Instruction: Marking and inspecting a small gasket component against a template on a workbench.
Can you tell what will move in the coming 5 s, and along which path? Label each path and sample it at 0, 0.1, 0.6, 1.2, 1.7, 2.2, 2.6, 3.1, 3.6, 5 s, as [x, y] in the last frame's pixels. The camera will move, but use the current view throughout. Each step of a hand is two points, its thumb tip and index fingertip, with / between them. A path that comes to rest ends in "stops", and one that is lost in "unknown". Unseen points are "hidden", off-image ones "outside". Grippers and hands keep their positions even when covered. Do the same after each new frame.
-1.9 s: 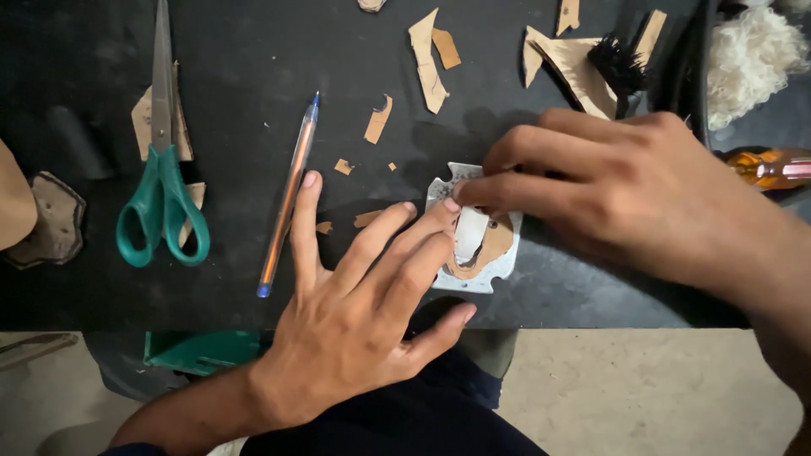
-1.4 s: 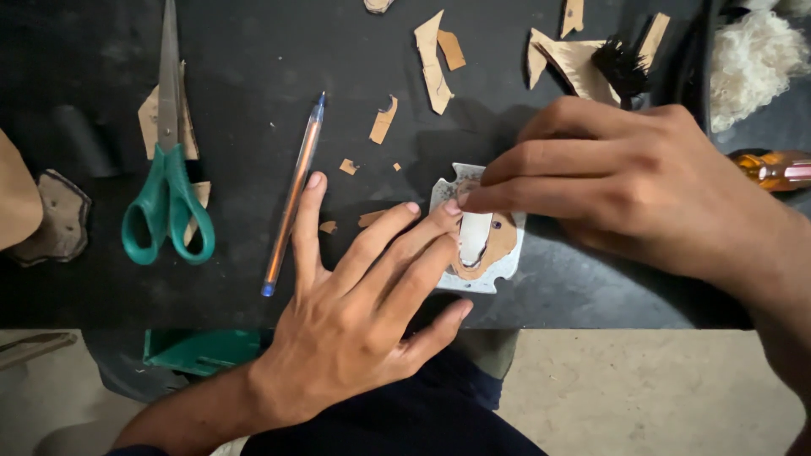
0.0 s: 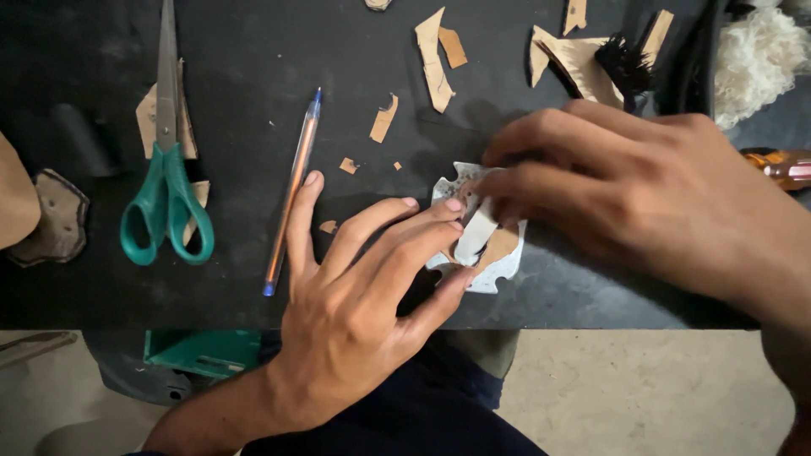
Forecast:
brown paper gasket with cut-out center: [488, 238] [485, 228] [480, 223] [481, 226] [455, 243] [225, 377] [271, 386] [396, 406] [436, 408] [350, 444]
thin metal reed valve: [476, 232] [482, 223] [509, 206] [552, 75] [549, 92] stops
small silver cutting blade: hidden hidden hidden hidden hidden [626, 169] [621, 128] [427, 414] [464, 422] [452, 409]
left hand: [478, 255]/[455, 230] [477, 258]/[451, 232] [469, 255]/[451, 240] [482, 273]/[437, 211] [443, 233]/[439, 234] [191, 397]/[207, 360] [238, 442]/[266, 340] [360, 446]/[355, 409] [406, 455]/[401, 434] outside/[341, 426]
right hand: [519, 201]/[495, 187] [521, 197]/[515, 184] [529, 183]/[512, 145] [598, 45]/[600, 35] [635, 11]/[615, 24] [692, 95]/[723, 75] [634, 156]/[644, 120] [435, 420]/[463, 438] [449, 416]/[486, 407] [463, 420]/[480, 401]

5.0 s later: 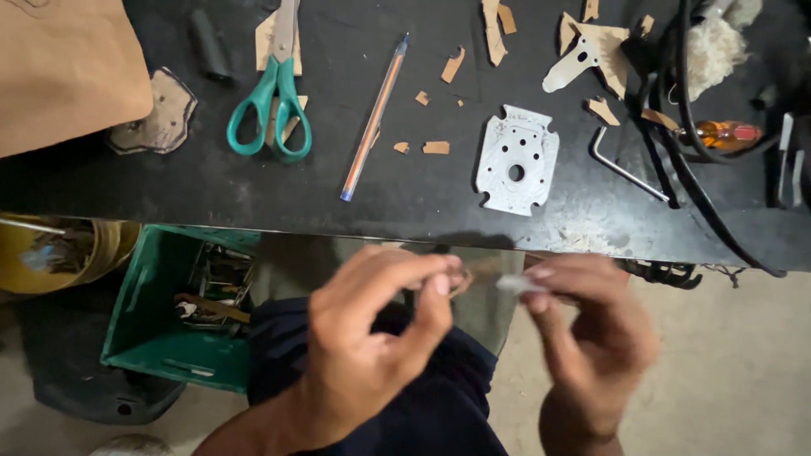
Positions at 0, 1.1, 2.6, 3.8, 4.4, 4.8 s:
brown paper gasket with cut-out center: [466, 274] [429, 254] [524, 157] [508, 172] stops
left hand: [446, 279]/[453, 268] [411, 258]/[411, 244] [517, 237]/[508, 172] [508, 238]/[499, 175] [502, 258]/[489, 178] [495, 259]/[497, 177]
right hand: [527, 293]/[539, 279] [523, 134]/[530, 142] [567, 127]/[556, 134] [553, 138]/[543, 156] [556, 144]/[570, 162] [562, 184]/[543, 172]

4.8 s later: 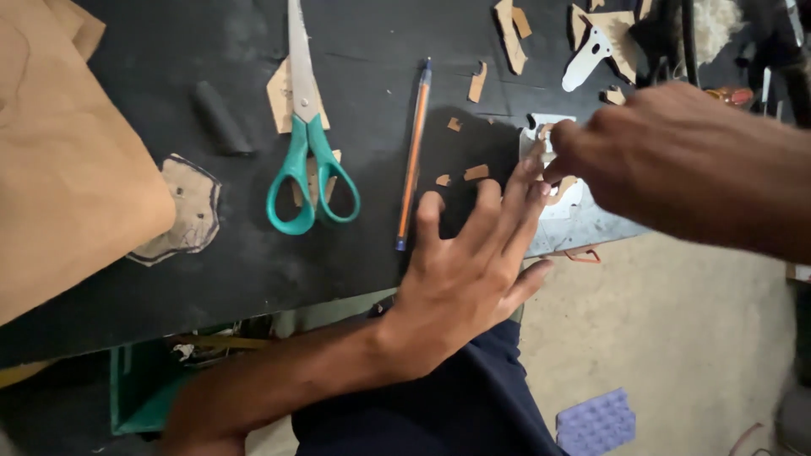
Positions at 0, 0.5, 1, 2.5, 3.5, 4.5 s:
brown paper gasket with cut-out center: [553, 165] [551, 148] [570, 164] [568, 167] [579, 156] [581, 155]
small silver cutting blade: hidden hidden [649, 95] hidden [608, 151] [618, 144]
left hand: [549, 258]/[545, 179] [555, 257]/[536, 181] [559, 268]/[558, 176] [562, 265]/[542, 202] [579, 272]/[572, 181] [581, 278]/[585, 180]
right hand: [599, 169]/[573, 157] [584, 167]/[572, 140] [656, 116]/[629, 110] [587, 169]/[584, 154] [617, 160]/[626, 140] [627, 149]/[634, 132]

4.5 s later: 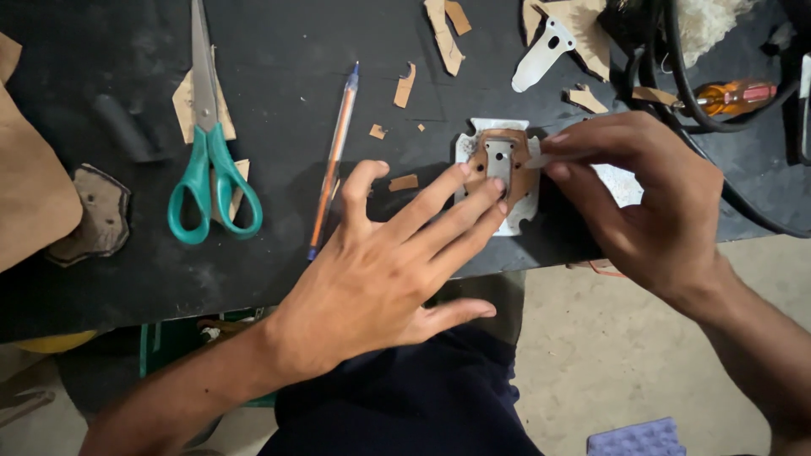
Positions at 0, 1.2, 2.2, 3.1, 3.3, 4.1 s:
brown paper gasket with cut-out center: [499, 171] [500, 172] [501, 172] [504, 173] [500, 189] [502, 185]
left hand: [499, 306]/[501, 199] [489, 252]/[472, 187] [492, 252]/[476, 191] [513, 200]/[490, 170] [500, 221]/[521, 133] [495, 210]/[504, 140]
right hand: [553, 165]/[558, 146] [525, 200]/[537, 159] [533, 196]/[532, 171] [511, 215]/[515, 161] [507, 214]/[519, 167] [510, 214]/[511, 163]

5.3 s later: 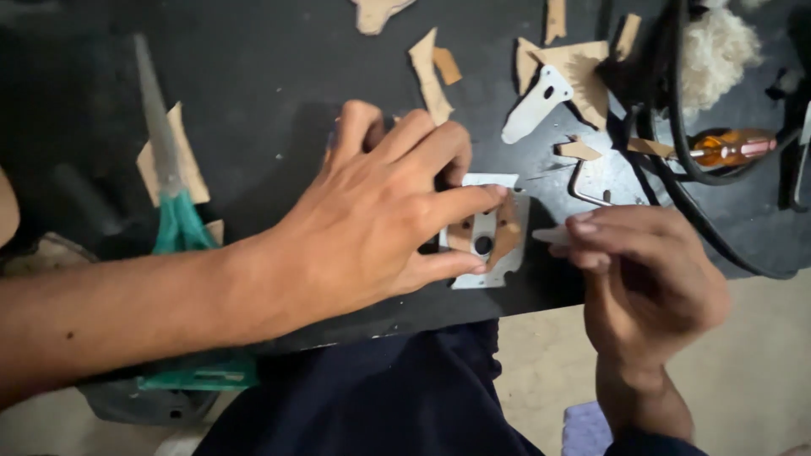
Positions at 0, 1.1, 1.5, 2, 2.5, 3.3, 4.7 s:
small silver cutting blade: [554, 236] [537, 239] hidden hidden hidden hidden hidden
left hand: [479, 261]/[489, 194] [481, 268]/[468, 206] [479, 268]/[474, 205] [478, 268]/[470, 203] [478, 263]/[468, 207] [473, 254]/[455, 210] [494, 269]/[492, 201]
right hand: [582, 240]/[585, 235] [498, 245]/[542, 247] [505, 250]/[525, 236] [509, 266]/[520, 238] [560, 239]/[549, 234] [593, 265]/[524, 246] [570, 257]/[537, 260]

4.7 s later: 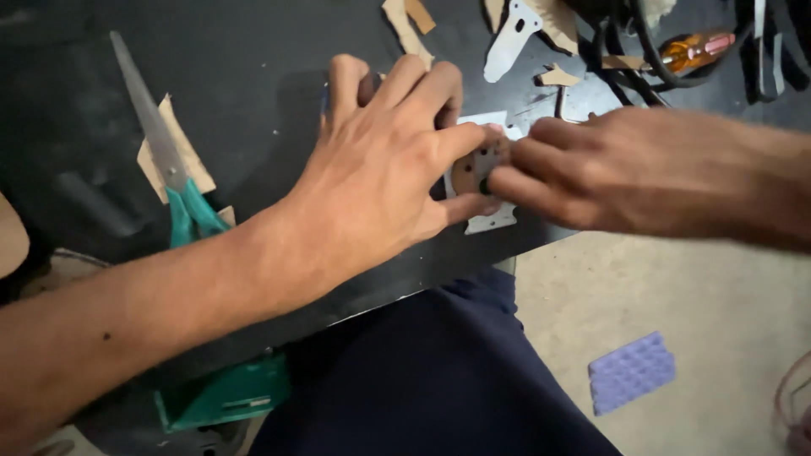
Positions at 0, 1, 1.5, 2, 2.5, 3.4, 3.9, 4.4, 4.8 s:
brown paper gasket with cut-out center: [479, 171] [509, 169] [514, 166] [520, 156] [620, 192] [568, 205] [528, 247] [505, 141] [497, 154]
small silver cutting blade: hidden hidden [570, 114] [588, 112] stops
left hand: [494, 200]/[479, 131] [507, 209]/[517, 125] [505, 154]/[505, 126] [533, 156]/[526, 107] [636, 250]/[671, 257] [541, 255]/[575, 263] [504, 250]/[530, 258] [475, 169]/[474, 163] [481, 164]/[464, 149]
right hand: [563, 177]/[533, 185] [650, 122]/[655, 129] [628, 121]/[635, 113] [651, 151]/[656, 139] [651, 230]/[606, 210] [595, 230]/[580, 239] [553, 252]/[554, 241] [557, 154]/[558, 141] [529, 159]/[539, 143]

